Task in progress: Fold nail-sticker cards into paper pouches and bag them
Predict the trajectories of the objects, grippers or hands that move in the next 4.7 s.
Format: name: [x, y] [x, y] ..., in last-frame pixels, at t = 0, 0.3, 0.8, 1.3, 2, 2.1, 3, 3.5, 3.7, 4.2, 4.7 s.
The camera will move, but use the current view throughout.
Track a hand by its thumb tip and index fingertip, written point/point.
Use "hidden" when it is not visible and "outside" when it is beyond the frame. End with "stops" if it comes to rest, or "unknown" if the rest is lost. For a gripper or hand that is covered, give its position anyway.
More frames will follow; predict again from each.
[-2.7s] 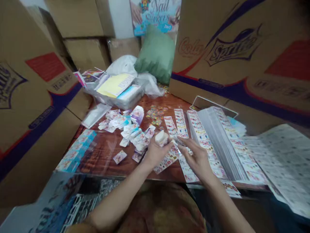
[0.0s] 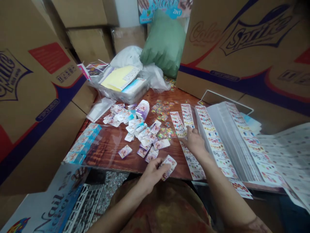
purple and white paper pouch: [169, 166] [166, 164] [164, 163] [162, 159] [164, 161] [165, 164] [167, 169] [164, 167] [163, 171] [162, 172] [154, 171]
nail-sticker strip: [186, 145] [187, 143] [191, 132] stops
left hand: [172, 164]/[171, 165] [170, 162]/[170, 163] [167, 161]/[167, 164] [165, 157]/[166, 157] [169, 163]/[170, 157] [169, 163]/[171, 158] [168, 168]/[170, 163] [161, 161]/[165, 163] [161, 162]/[161, 161] [159, 163]/[159, 158] [153, 160]/[154, 157]
right hand: [181, 136]/[187, 128] [187, 135]/[186, 126] [175, 134]/[175, 135] [181, 135]/[181, 136] [168, 159]/[167, 161] [170, 160]/[165, 161] [171, 162]/[171, 155] [167, 165]/[165, 164] [167, 167]/[164, 164] [166, 166]/[165, 165] [161, 169]/[157, 164]

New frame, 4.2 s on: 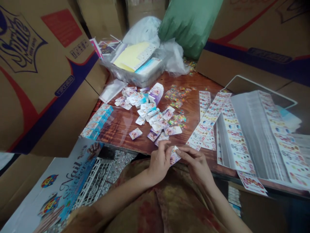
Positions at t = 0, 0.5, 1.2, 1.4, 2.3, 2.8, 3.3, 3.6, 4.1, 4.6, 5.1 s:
purple and white paper pouch: [174, 156] [166, 154] [137, 130] [138, 130] [135, 130] stops
nail-sticker strip: [208, 121] [208, 121] [206, 121] [204, 121] [194, 122] [190, 142] [186, 143] [184, 146] [183, 144] [200, 139] [201, 138]
left hand: [170, 147]/[170, 143] [164, 144]/[166, 142] [134, 126]/[135, 123] [137, 126]/[132, 123] [189, 126]/[190, 122] [192, 141]/[184, 133] [188, 143]/[183, 141] [188, 143]/[185, 146] [188, 143]/[179, 144] [169, 136]/[168, 133] [177, 136]/[177, 125]
right hand: [177, 152]/[177, 150] [172, 154]/[168, 148] [204, 122]/[214, 115] [216, 122]/[216, 115] [199, 126]/[205, 114] [195, 134]/[192, 133] [192, 141]/[187, 138] [183, 150]/[180, 141] [184, 151]/[178, 142] [199, 141]/[197, 141] [201, 140]/[199, 139]

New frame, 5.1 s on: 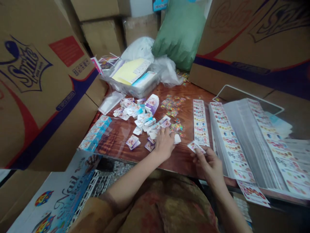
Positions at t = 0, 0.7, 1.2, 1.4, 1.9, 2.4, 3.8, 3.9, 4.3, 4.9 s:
nail-sticker strip: [196, 148] [188, 148] [168, 153] [178, 152] [185, 150] hidden hidden hidden hidden hidden
blue and white paper pouch: hidden [149, 122] [170, 141] [174, 141] [172, 147] [171, 158] [169, 155] [169, 156] stops
left hand: [174, 145]/[173, 134] [153, 130]/[157, 121] [170, 134]/[174, 139] [179, 149]/[176, 137] [169, 159]/[171, 144] [174, 160]/[171, 160] [173, 157]/[172, 155] [172, 157]/[172, 155] [172, 157]/[174, 155] [172, 160]/[173, 156]
right hand: [196, 149]/[195, 148] [189, 149]/[187, 148] [175, 156]/[168, 152] [180, 153]/[178, 150] [185, 151]/[183, 151] [180, 148]/[176, 146] [177, 153]/[172, 152] [177, 154]/[172, 154] [179, 153]/[178, 148] [177, 158]/[174, 157]

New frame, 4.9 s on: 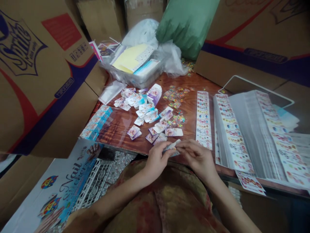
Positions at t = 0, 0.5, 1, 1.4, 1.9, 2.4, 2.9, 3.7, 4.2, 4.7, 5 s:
blue and white paper pouch: [172, 148] [174, 149] [174, 150] [173, 153] [173, 154] [162, 151] [133, 126] [134, 129] stops
purple and white paper pouch: [174, 132] [174, 132] [174, 132] [174, 132] [174, 132] [174, 132] [174, 132] [174, 132] [172, 137] [166, 134] [176, 125]
nail-sticker strip: hidden hidden hidden hidden hidden hidden hidden hidden hidden [223, 120] [205, 116]
left hand: [174, 150]/[175, 146] [174, 150]/[176, 146] [174, 148]/[176, 142] [170, 145]/[173, 144] [168, 147]/[169, 141] [166, 146]/[164, 140] [137, 133]/[136, 121] [149, 132]/[145, 122] [167, 139]/[174, 135] [172, 135]/[171, 137] [189, 127]/[184, 125]
right hand: [179, 148]/[176, 147] [179, 147]/[186, 146] [182, 145]/[184, 135] [177, 148]/[173, 147] [177, 148]/[176, 146] [167, 152]/[164, 144] [173, 136]/[171, 132] [176, 136]/[171, 127] [196, 118]/[203, 114] [202, 118]/[211, 112] [204, 120]/[208, 112]

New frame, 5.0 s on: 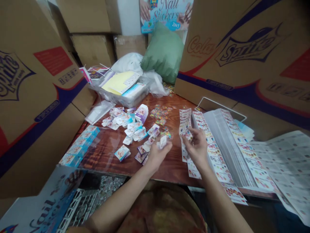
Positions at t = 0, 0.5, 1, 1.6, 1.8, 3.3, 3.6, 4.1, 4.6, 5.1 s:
purple and white paper pouch: [163, 142] [172, 135] [171, 143] [162, 148] [162, 154] [167, 173] [161, 165] [160, 163] [161, 167] [162, 164]
nail-sticker strip: [186, 133] [177, 153] [181, 149] [172, 160] [174, 162] hidden hidden hidden hidden hidden
nail-sticker strip: [190, 154] [186, 145] stops
small clear packet of colorful decorations: hidden hidden hidden hidden hidden [163, 147] [161, 147] [168, 155] hidden hidden
left hand: [173, 144]/[169, 142] [180, 140]/[178, 136] [182, 146]/[178, 144] [177, 155]/[169, 152] [175, 161]/[167, 155] [173, 180]/[166, 171] [160, 162]/[160, 166] [159, 160]/[161, 162] [163, 166]/[166, 161] [165, 167]/[167, 161]
right hand: [185, 136]/[187, 129] [198, 136]/[199, 127] [186, 142]/[189, 143] [177, 157]/[171, 152] [182, 151]/[178, 150] [170, 169]/[168, 169] [162, 152]/[160, 148] [170, 154]/[171, 150] [166, 164]/[162, 159] [168, 163]/[166, 151]

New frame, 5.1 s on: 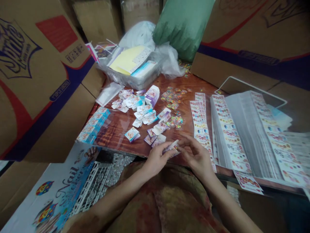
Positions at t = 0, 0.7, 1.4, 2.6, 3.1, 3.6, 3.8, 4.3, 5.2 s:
purple and white paper pouch: [172, 148] [170, 150] [174, 150] [170, 156] [139, 147] [139, 144] [138, 145] stops
left hand: [176, 150]/[178, 145] [175, 152]/[176, 149] [175, 151]/[175, 141] [165, 148]/[166, 142] [136, 146]/[138, 144] [139, 143]/[137, 140] [147, 141]/[146, 137] [192, 137]/[192, 136] [194, 132]/[195, 131]
right hand: [180, 147]/[179, 135] [177, 151]/[174, 144] [180, 148]/[179, 141] [173, 153]/[168, 149] [171, 144]/[168, 141] [197, 135]/[206, 128] [197, 134]/[207, 127] [210, 131]/[206, 127] [199, 131]/[205, 125]

